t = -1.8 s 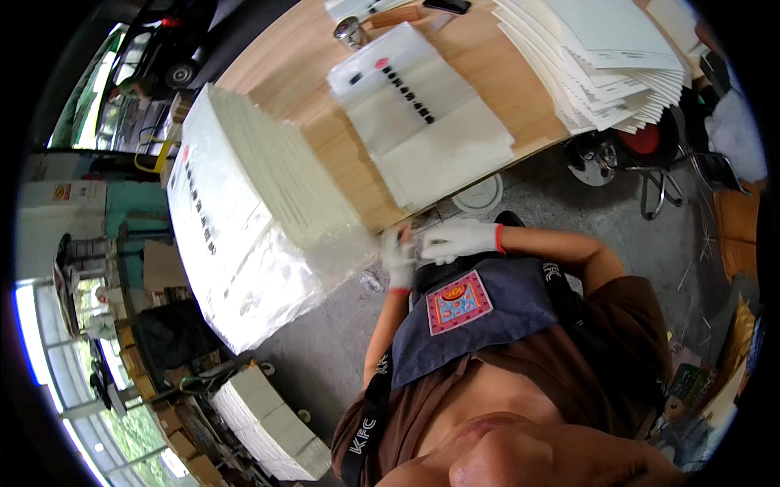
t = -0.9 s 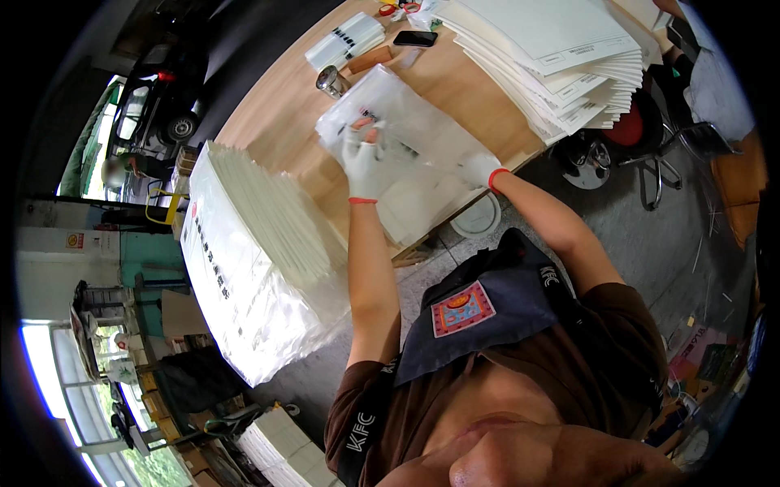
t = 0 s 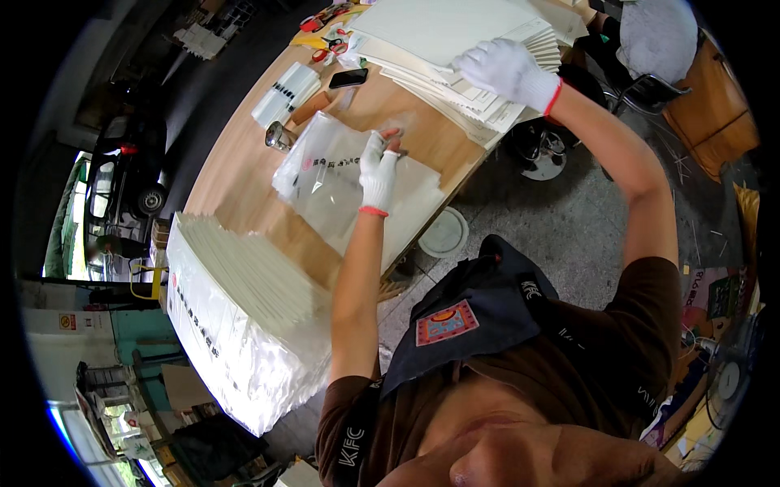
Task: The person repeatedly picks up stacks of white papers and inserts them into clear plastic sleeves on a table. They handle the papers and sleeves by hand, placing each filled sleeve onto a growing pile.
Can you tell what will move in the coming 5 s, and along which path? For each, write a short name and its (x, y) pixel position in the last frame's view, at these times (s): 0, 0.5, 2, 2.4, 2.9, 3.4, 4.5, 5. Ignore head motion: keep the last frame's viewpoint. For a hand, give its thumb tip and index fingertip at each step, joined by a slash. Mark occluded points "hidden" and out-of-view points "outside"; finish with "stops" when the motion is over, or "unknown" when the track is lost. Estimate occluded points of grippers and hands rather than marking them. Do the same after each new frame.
clear printed plastic sleeve: (341, 170) (363, 239) (289, 269) (321, 227) (304, 247) (339, 217) (389, 240) (357, 222)
set of white papers: (445, 27) (420, 119) (342, 215) (418, 208) (382, 235) (366, 221) (386, 235) (355, 218)
left hand: (395, 138)/(397, 131) (359, 154)/(368, 144) (332, 249)/(326, 231) (293, 227)/(299, 212) (380, 271)/(380, 258) (413, 222)/(413, 207) (395, 319)/(389, 324) (408, 292)/(408, 287)
right hand: (471, 72)/(465, 63) (482, 109)/(472, 82) (415, 203)/(408, 196) (483, 213)/(474, 208) (413, 218)/(412, 218) (404, 234)/(398, 223) (466, 226)/(475, 235) (407, 218)/(410, 220)

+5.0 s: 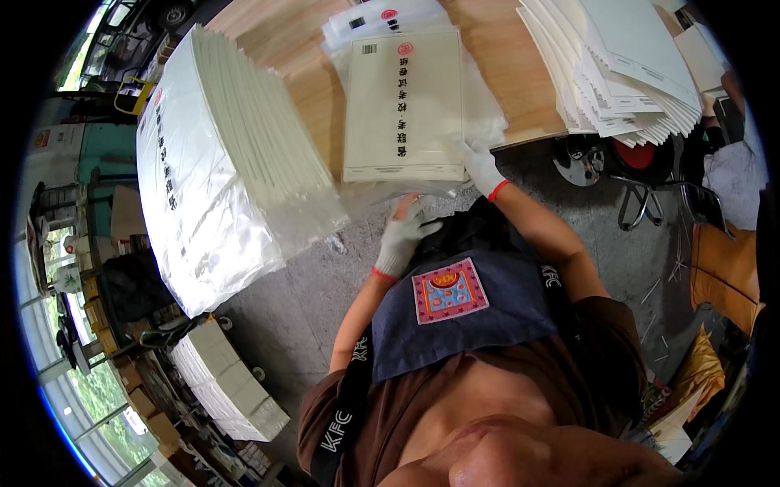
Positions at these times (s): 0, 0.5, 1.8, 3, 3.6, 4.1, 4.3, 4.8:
clear printed plastic sleeve: (403, 112) (418, 115) (167, 180) stops
set of white papers: (403, 106) (418, 111) (164, 163) stops
clear printed plastic sleeve: (396, 19) (396, 19) (396, 19) (439, 71) (455, 72) (499, 132) (449, 158) (437, 115)
set of white papers: (636, 43) (636, 43) (636, 43) (636, 43) (648, 34) (622, 60) (571, 72) (519, 85)
left hand: (414, 211)/(414, 205) (385, 220)/(393, 226) (374, 208)/(371, 198) (492, 113)/(503, 102) (481, 86)/(490, 80) (522, 49)/(531, 50) (487, 62)/(490, 50) (401, 45)/(419, 29)
right hand: (453, 137)/(452, 139) (490, 185)/(486, 181) (411, 218)/(420, 228) (456, 90)/(449, 91) (612, 73)/(614, 56) (581, 131)/(587, 107) (620, 121)/(626, 90) (564, 163)/(569, 149)

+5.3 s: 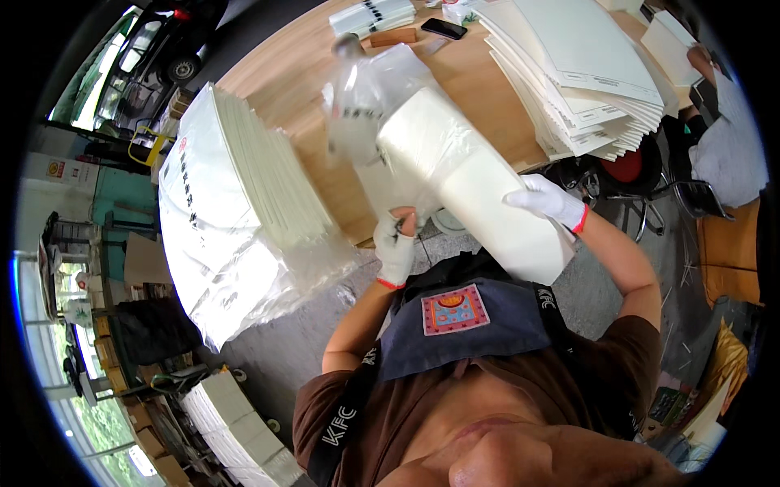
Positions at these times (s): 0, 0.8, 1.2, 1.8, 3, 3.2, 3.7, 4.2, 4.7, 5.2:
clear printed plastic sleeve: (384, 134) (411, 154) (429, 201) (421, 168) (198, 210) stops
set of white papers: (475, 183) (434, 189) (429, 199) (420, 162) (195, 197) stops
clear printed plastic sleeve: (402, 71) (402, 71) (402, 71) (402, 71) (407, 132) (406, 131) (413, 139) (426, 141) (404, 121) (415, 201)
set of white papers: (585, 49) (585, 49) (585, 49) (585, 49) (585, 49) (585, 49) (585, 49) (585, 49) (586, 46) (529, 111)
left hand: (417, 211)/(417, 199) (413, 227)/(411, 220) (399, 294)/(395, 294) (393, 249)/(393, 246) (430, 177)/(425, 173) (426, 169)/(423, 170) (380, 115)/(380, 110) (490, 192)/(503, 185) (473, 120)/(475, 116) (462, 115)/(472, 110)
right hand: (505, 195)/(494, 197) (499, 189)/(500, 180) (510, 268)/(520, 269) (488, 206)/(482, 199) (434, 255)/(442, 250) (441, 229)/(447, 232) (442, 167)/(453, 166) (445, 159)/(450, 157) (572, 86)/(570, 73) (583, 143)/(596, 112)

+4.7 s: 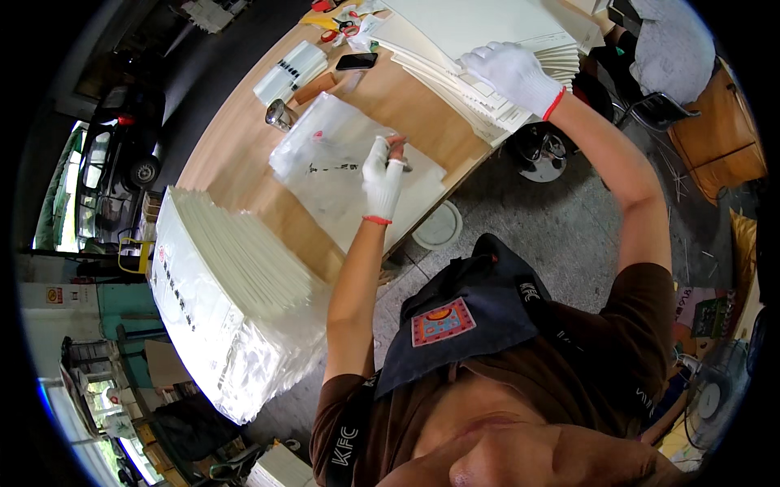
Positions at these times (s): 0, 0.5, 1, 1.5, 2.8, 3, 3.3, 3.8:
clear printed plastic sleeve: (341, 170) (375, 240) (372, 191) (338, 179) (365, 206) (373, 206) (323, 235) (190, 321)
set of white papers: (475, 24) (442, 117) (425, 126) (407, 198) (363, 198) (368, 197) (316, 231) (180, 303)
left hand: (402, 144)/(403, 139) (386, 146)/(395, 136) (332, 171)/(333, 145) (412, 247)/(414, 234) (401, 310)/(395, 306) (384, 290)/(387, 295) (345, 290)/(342, 294) (232, 400)/(221, 404)
right hand: (480, 70)/(473, 57) (507, 121)/(510, 84) (470, 173)/(468, 153) (423, 200)/(420, 198) (486, 245)/(492, 245) (463, 203)/(462, 200) (404, 231)/(391, 235) (245, 317)/(268, 307)

